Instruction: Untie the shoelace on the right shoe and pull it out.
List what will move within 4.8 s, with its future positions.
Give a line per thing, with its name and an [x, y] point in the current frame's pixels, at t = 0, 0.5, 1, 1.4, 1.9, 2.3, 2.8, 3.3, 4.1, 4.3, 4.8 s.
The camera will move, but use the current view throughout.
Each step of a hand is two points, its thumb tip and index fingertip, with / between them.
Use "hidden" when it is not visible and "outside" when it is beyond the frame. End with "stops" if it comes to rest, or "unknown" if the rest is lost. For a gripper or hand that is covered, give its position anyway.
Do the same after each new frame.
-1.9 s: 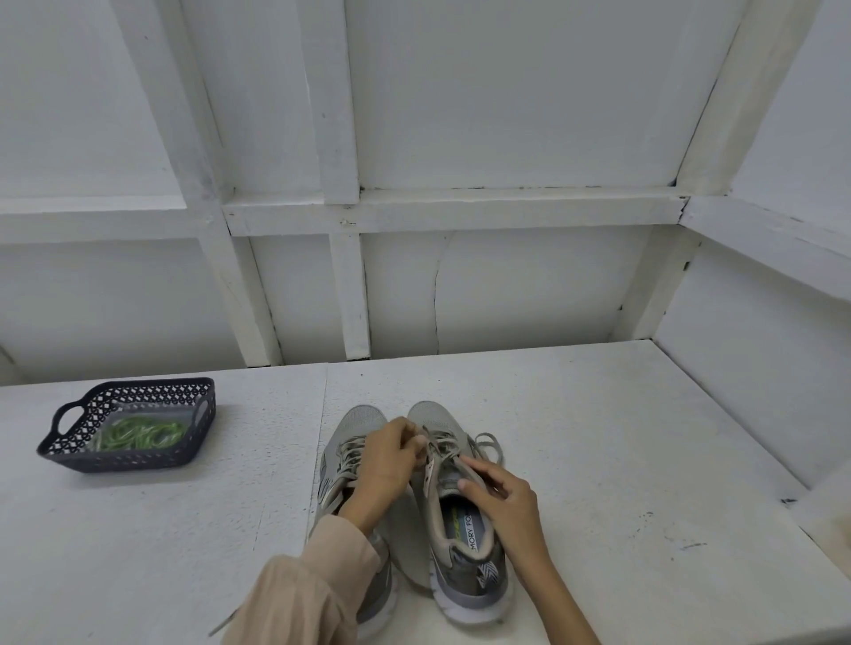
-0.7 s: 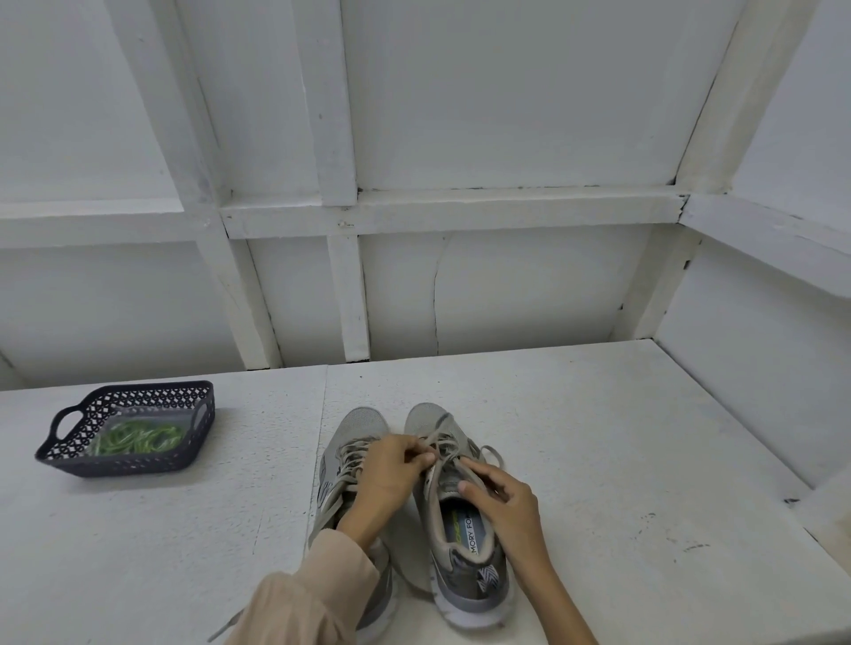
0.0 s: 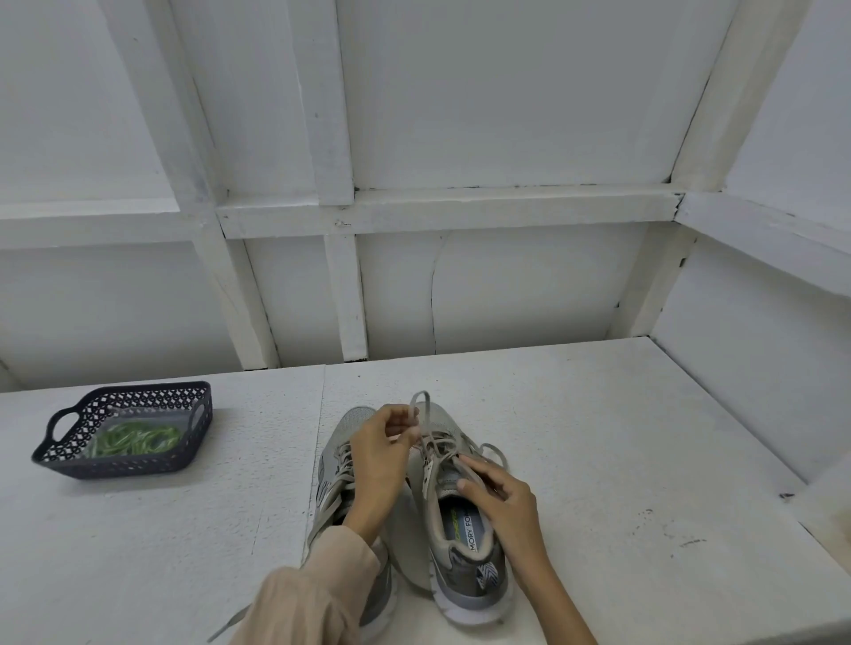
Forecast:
left hand: [419, 432]/[417, 415] [429, 433]/[424, 424] [431, 450]/[430, 431] [429, 449]/[429, 432] [403, 416]/[400, 404] [442, 482]/[424, 444] [423, 477]/[411, 443] [449, 476]/[451, 461] [458, 478]/[459, 464] [450, 477]/[460, 459] [444, 485]/[456, 458]
right hand: [458, 484]/[459, 457] [458, 484]/[460, 458] [458, 484]/[459, 458] [457, 484]/[459, 457] [460, 478]/[461, 456] [459, 450]/[454, 461] [452, 453]/[448, 451] [456, 449]/[460, 457] [464, 429]/[465, 439] [459, 451]/[457, 458] [468, 430]/[466, 440]

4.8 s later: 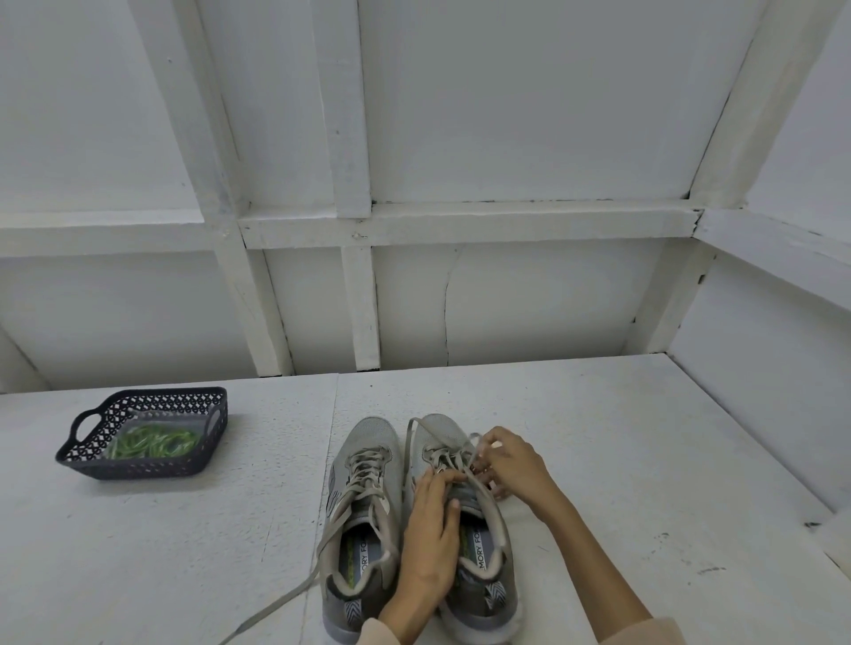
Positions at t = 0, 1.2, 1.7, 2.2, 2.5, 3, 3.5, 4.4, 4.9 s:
grey shoelace: [455, 457] [460, 458] [457, 457] [456, 461] [460, 457] [459, 458] [474, 464] [459, 462] [460, 461]
left hand: [454, 500]/[467, 472] [448, 500]/[434, 456] [448, 499]/[437, 460] [447, 499]/[437, 458] [447, 501]/[438, 457] [447, 500]/[439, 458] [450, 473]/[437, 444] [444, 463]/[436, 477] [430, 439]/[420, 453]
right hand: [480, 445]/[477, 454] [486, 439]/[485, 453] [484, 463]/[468, 464] [460, 460]/[474, 477] [471, 447]/[478, 467] [474, 449]/[480, 460] [496, 440]/[502, 477] [460, 490]/[467, 460] [464, 490]/[466, 468]

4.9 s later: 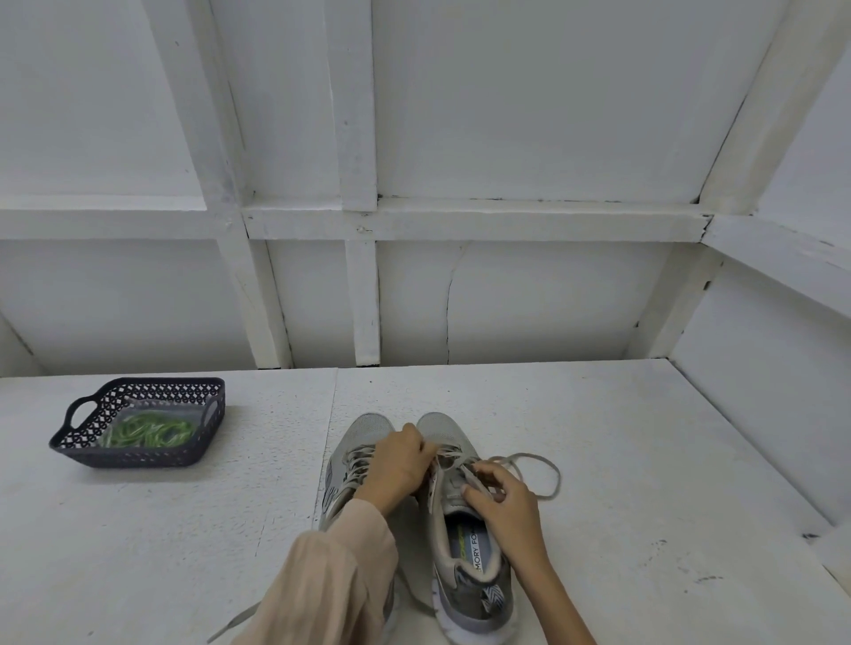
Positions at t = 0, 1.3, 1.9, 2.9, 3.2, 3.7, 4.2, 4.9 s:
left hand: [430, 439]/[419, 452] [417, 416]/[419, 428] [445, 452]/[438, 452] [422, 430]/[425, 420] [439, 458]/[436, 440] [426, 434]/[422, 414] [422, 431]/[421, 420] [421, 425]/[416, 418]

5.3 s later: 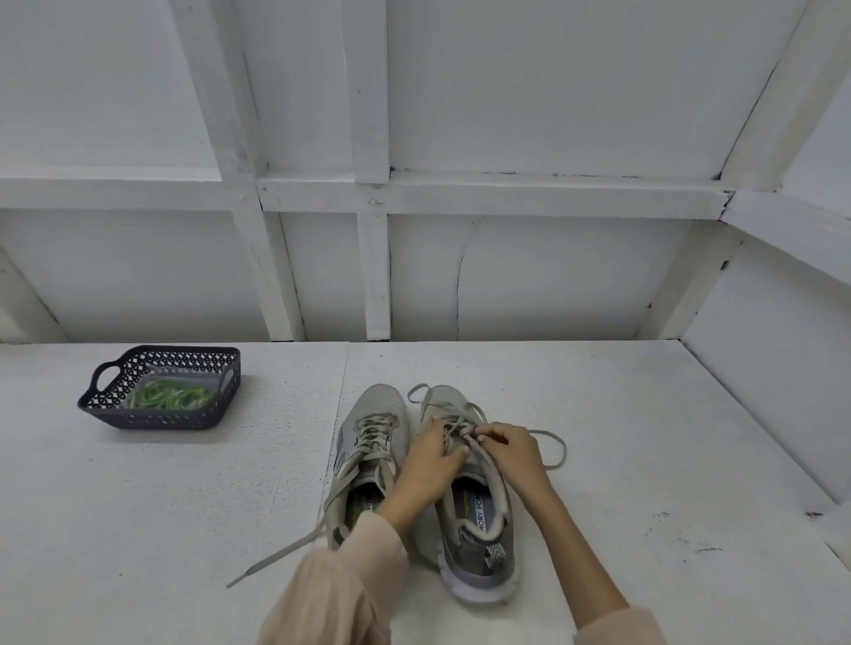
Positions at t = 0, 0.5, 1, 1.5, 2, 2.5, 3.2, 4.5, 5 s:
left hand: [463, 445]/[458, 428] [447, 449]/[462, 442] [449, 448]/[460, 434] [449, 450]/[447, 416] [450, 450]/[443, 414] [449, 453]/[443, 418] [449, 453]/[444, 418] [450, 452]/[443, 416] [450, 425]/[461, 413]
right hand: [479, 438]/[468, 434] [481, 408]/[480, 417] [486, 415]/[483, 419] [490, 407]/[490, 417] [471, 419]/[482, 438] [469, 426]/[479, 438] [475, 411]/[489, 433] [466, 422]/[485, 436] [485, 410]/[494, 439]

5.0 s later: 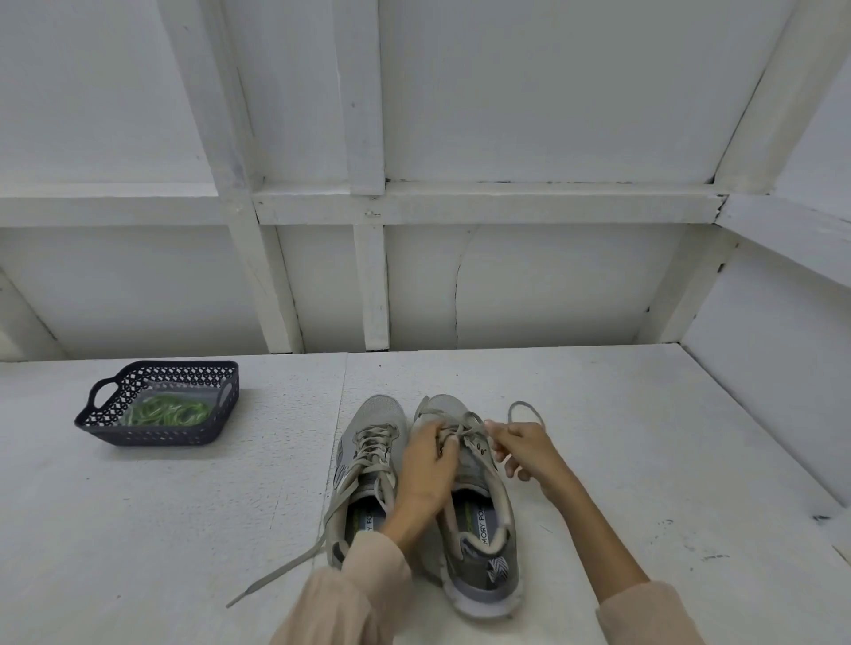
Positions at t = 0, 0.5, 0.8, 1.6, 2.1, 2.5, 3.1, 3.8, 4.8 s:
grey shoelace: [476, 430] [458, 430] [456, 431] [448, 431] stops
left hand: [450, 435]/[461, 423] [440, 436]/[439, 437] [438, 414]/[427, 417] [438, 416]/[428, 427] [443, 434]/[428, 445] [442, 429]/[429, 442] [438, 416]/[427, 434] [432, 398]/[428, 412] [426, 401]/[428, 414]
right hand: [485, 420]/[495, 449] [456, 464]/[454, 452] stops

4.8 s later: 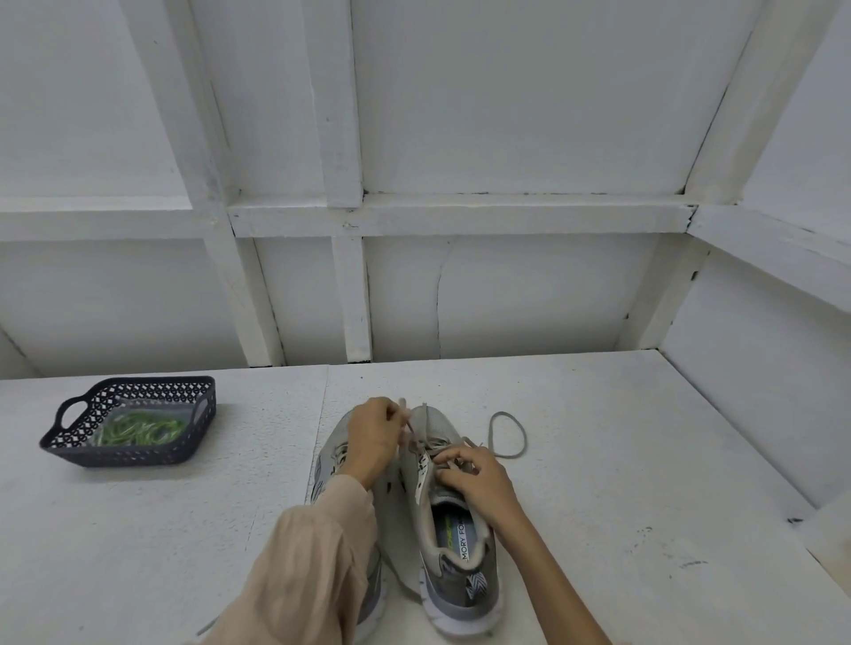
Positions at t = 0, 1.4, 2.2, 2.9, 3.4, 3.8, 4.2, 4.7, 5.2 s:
grey shoelace: [428, 439] [436, 437] [442, 438] [444, 437] [444, 436] [451, 436] [452, 435] [457, 437] [463, 439]
left hand: [405, 414]/[407, 427] [456, 470]/[420, 438] [453, 467]/[414, 433] stops
right hand: [432, 472]/[430, 463] [444, 434]/[447, 440] [458, 448]/[448, 445] [457, 445]/[451, 444] [457, 448]/[453, 445] [449, 448]/[456, 448] [449, 446]/[460, 452] [463, 429]/[468, 440] [493, 408]/[489, 418]

